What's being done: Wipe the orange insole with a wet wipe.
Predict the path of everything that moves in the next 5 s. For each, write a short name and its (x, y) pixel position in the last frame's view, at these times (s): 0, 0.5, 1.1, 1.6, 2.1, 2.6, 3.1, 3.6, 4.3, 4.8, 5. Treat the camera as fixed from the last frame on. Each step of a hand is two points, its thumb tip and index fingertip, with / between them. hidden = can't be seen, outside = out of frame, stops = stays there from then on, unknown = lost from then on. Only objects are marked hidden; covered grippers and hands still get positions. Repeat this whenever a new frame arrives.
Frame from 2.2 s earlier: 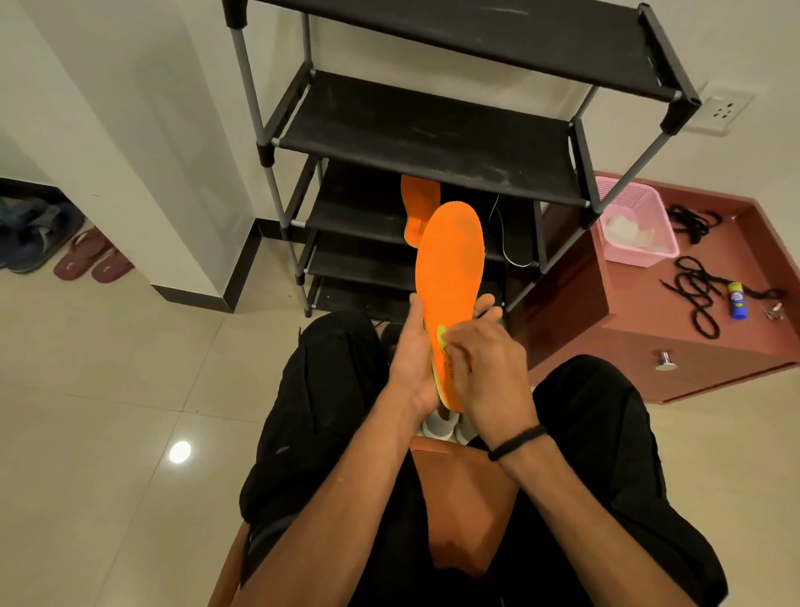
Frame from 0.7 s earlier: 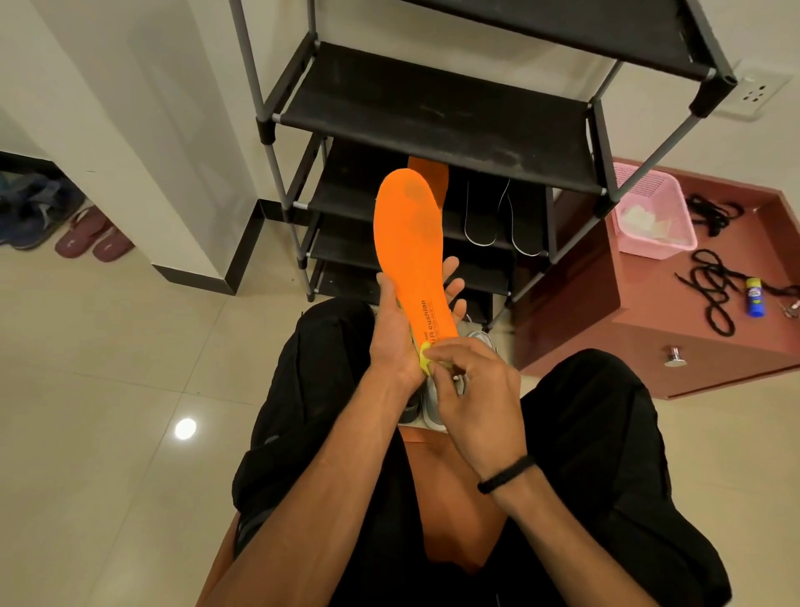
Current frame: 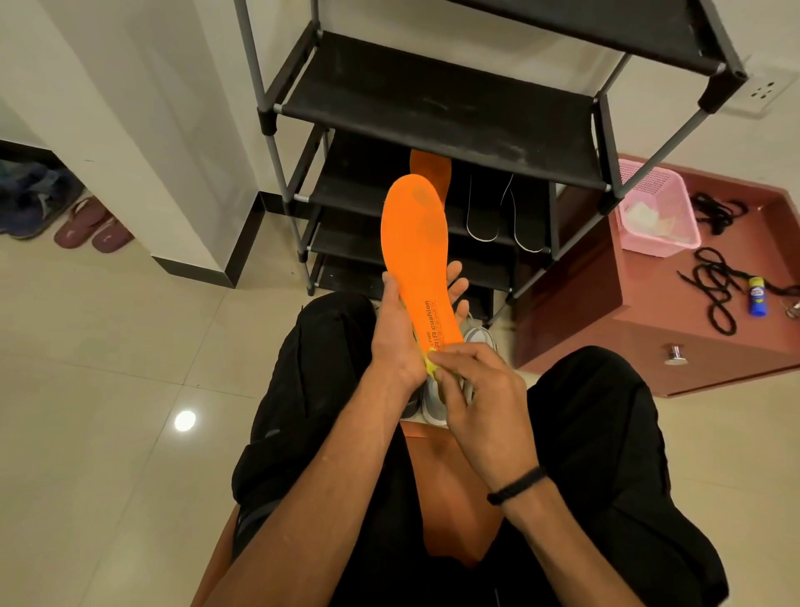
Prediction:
orange insole: (420, 275) (417, 273) (422, 271) (433, 273) (438, 270) (443, 289) (469, 301) (482, 272) (482, 287) (490, 278) (472, 310)
yellow wet wipe: (430, 363) (440, 367) (439, 354) (430, 356) (422, 316) (459, 326) (442, 326) (456, 291) (451, 319) (458, 300) (482, 261)
left hand: (388, 274)/(441, 274) (385, 275)/(437, 276) (389, 273)/(445, 276) (401, 274)/(458, 281) (411, 276)/(473, 289) (413, 286)/(472, 295) (435, 291)/(489, 315) (448, 289)/(490, 304) (445, 291)/(489, 309) (452, 290)/(497, 310) (456, 289)/(497, 311)
right hand: (441, 373)/(431, 355) (448, 376)/(441, 355) (441, 364)/(437, 346) (436, 374)/(431, 359) (434, 335)/(431, 323) (469, 347)/(462, 327) (458, 341)/(444, 334) (464, 302)/(458, 293) (466, 322)/(453, 313) (469, 306)/(458, 299) (490, 262)/(483, 252)

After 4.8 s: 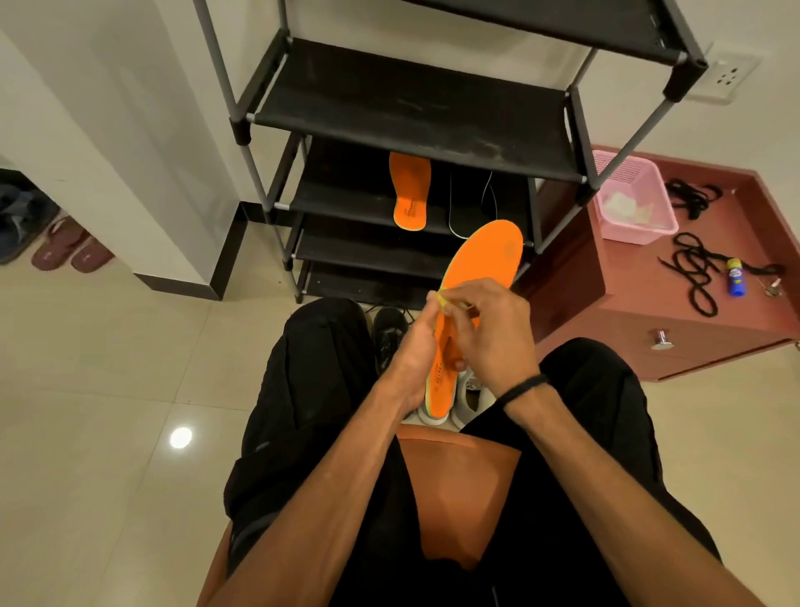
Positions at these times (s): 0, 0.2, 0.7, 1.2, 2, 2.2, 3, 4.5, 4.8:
orange insole: (472, 275) (457, 309) (436, 290) (454, 302) (451, 309) (422, 298) (429, 279) (440, 302) (451, 305)
yellow wet wipe: (441, 299) (464, 259) (483, 332) (486, 331) (468, 331) (420, 365) (415, 308) (489, 337) (487, 335)
left hand: (436, 289)/(481, 306) (439, 289)/(482, 307) (434, 269)/(460, 294) (484, 324)/(476, 320) (426, 291)/(466, 308) (399, 288)/(458, 310) (404, 282)/(452, 296) (465, 318)/(463, 322) (482, 324)/(478, 323)
right hand: (453, 305)/(441, 298) (471, 260)/(464, 249) (497, 337)/(491, 325) (498, 334)/(497, 330) (468, 335)/(466, 323) (431, 374)/(421, 359) (434, 326)/(414, 321) (504, 343)/(501, 332) (501, 335)/(503, 326)

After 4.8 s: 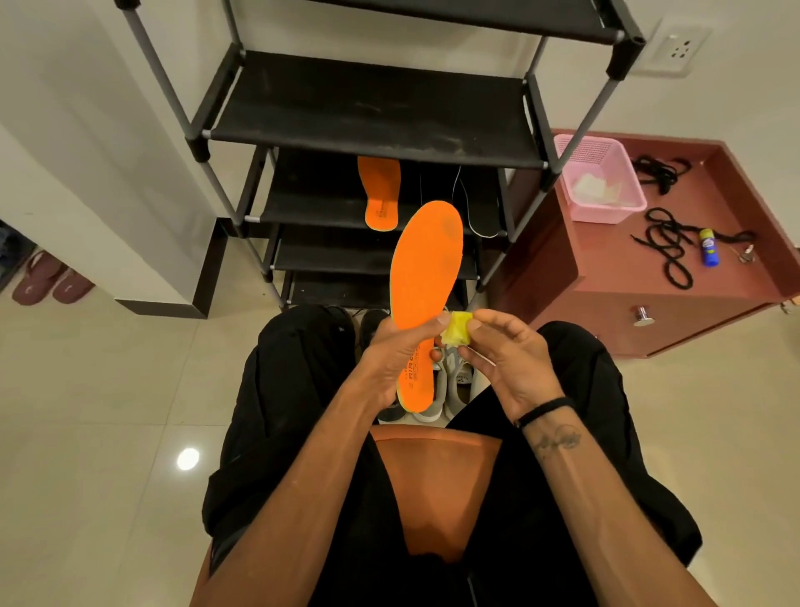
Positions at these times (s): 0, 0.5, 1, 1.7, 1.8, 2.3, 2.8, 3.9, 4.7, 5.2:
orange insole: (420, 302) (419, 297) (411, 301) (393, 282) (404, 270) (399, 267) (367, 271) (396, 291) (379, 292) (418, 305)
yellow wet wipe: (458, 328) (460, 328) (468, 319) (397, 332) (403, 302) (395, 315) (391, 338) (431, 327) (386, 356) (427, 207)
left hand: (451, 318)/(449, 317) (444, 322)/(442, 321) (401, 285)/(439, 313) (365, 283)/(421, 281) (377, 282)/(434, 285) (371, 285)/(424, 286) (335, 284)/(386, 275) (356, 265)/(429, 283) (347, 277)/(409, 291) (387, 276)/(444, 300)
right hand: (471, 327)/(473, 318) (479, 322)/(471, 322) (497, 318)/(490, 319) (385, 380)/(381, 342) (389, 350)/(389, 313) (385, 377)/(385, 325) (389, 402)/(382, 349) (428, 322)/(436, 307) (397, 360)/(376, 351) (445, 211)/(426, 200)

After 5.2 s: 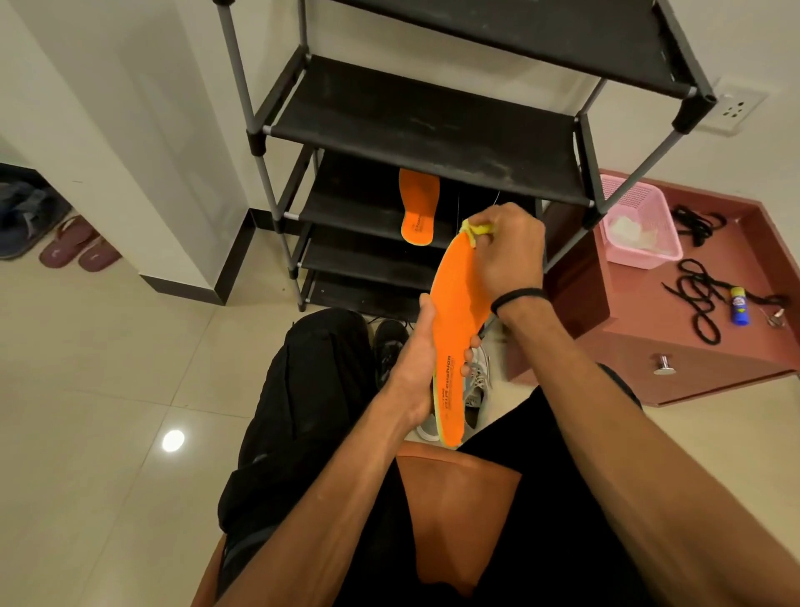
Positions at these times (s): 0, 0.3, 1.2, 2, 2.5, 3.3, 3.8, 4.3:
orange insole: (455, 325) (440, 315) (454, 342) (437, 328) (428, 322) (409, 314) (383, 315) (457, 333)
yellow wet wipe: (475, 230) (456, 331) (498, 350) (474, 342) (488, 338) (478, 335) (489, 349) (500, 359)
left hand: (429, 293)/(480, 323) (411, 292)/(463, 309) (487, 347)/(482, 346) (462, 336)/(463, 339) (455, 334)/(452, 336) (438, 316)/(435, 315) (415, 299)/(412, 316) (493, 354)/(483, 340)
right hand: (493, 237)/(475, 223) (460, 337)/(446, 326) (501, 342)/(507, 342) (471, 366)/(480, 355) (504, 354)/(500, 333) (509, 362)/(510, 360) (505, 355)/(514, 328) (499, 358)/(507, 319)

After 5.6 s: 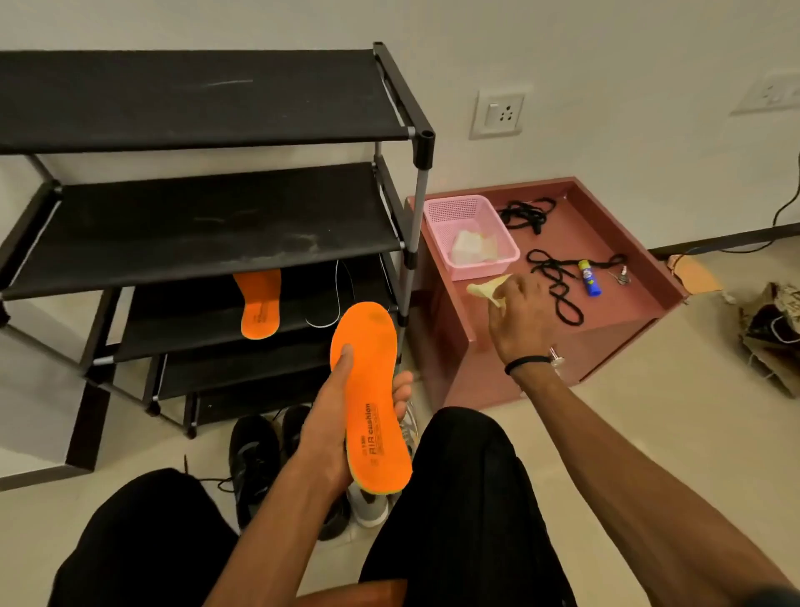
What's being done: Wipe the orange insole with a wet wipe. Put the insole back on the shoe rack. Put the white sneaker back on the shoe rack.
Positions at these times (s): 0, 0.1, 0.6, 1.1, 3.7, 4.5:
orange insole: (369, 394) (365, 393) (341, 401) (244, 395) (179, 309) (179, 309)
yellow wet wipe: (489, 289) (482, 310) (493, 319) stops
left hand: (351, 353)/(394, 374) (347, 350)/(391, 373) (308, 371)/(373, 390) (187, 375)/(259, 373) (315, 400)/(330, 409) (317, 396)/(319, 393)
right hand: (496, 305)/(503, 301) (490, 321)/(495, 313) (476, 351)/(478, 347) (282, 427)/(290, 429) (396, 453)/(414, 449) (389, 445)/(408, 440)

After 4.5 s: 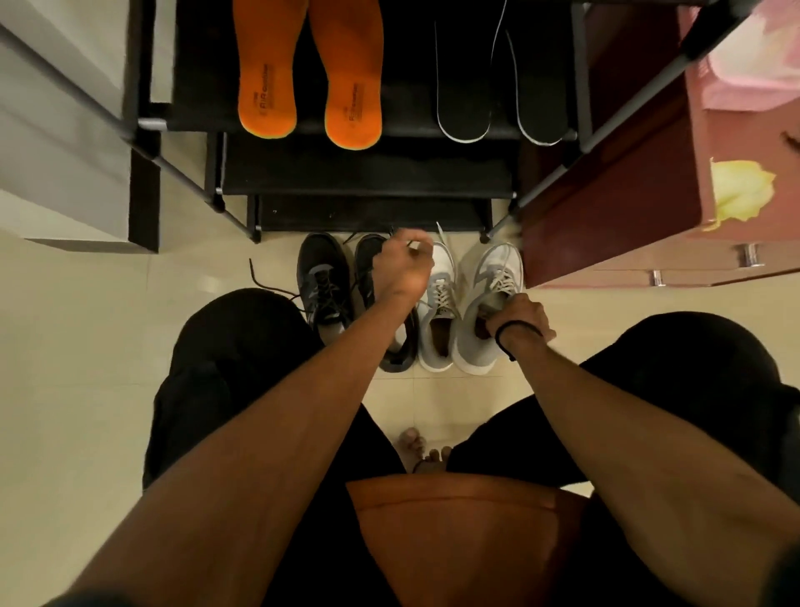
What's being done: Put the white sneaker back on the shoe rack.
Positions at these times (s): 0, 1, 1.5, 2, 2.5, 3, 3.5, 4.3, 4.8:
white sneaker: (489, 304) (478, 507) (476, 522) (470, 522) outside (484, 606) (474, 565) (466, 517) (466, 530)
left hand: (428, 241)/(433, 239) (451, 508)/(397, 414) (444, 518)/(414, 420) (465, 555)/(435, 455) outside/(462, 544) outside/(456, 566) (365, 530)/(362, 478) (480, 461)/(404, 419) (457, 470)/(426, 412)
right hand: (493, 315)/(512, 312) (538, 499)/(547, 458) (479, 586)/(535, 507) (494, 593)/(480, 566) outside (588, 515)/(572, 523) (524, 530)/(529, 527) (475, 516)/(521, 500) (471, 501)/(511, 501)

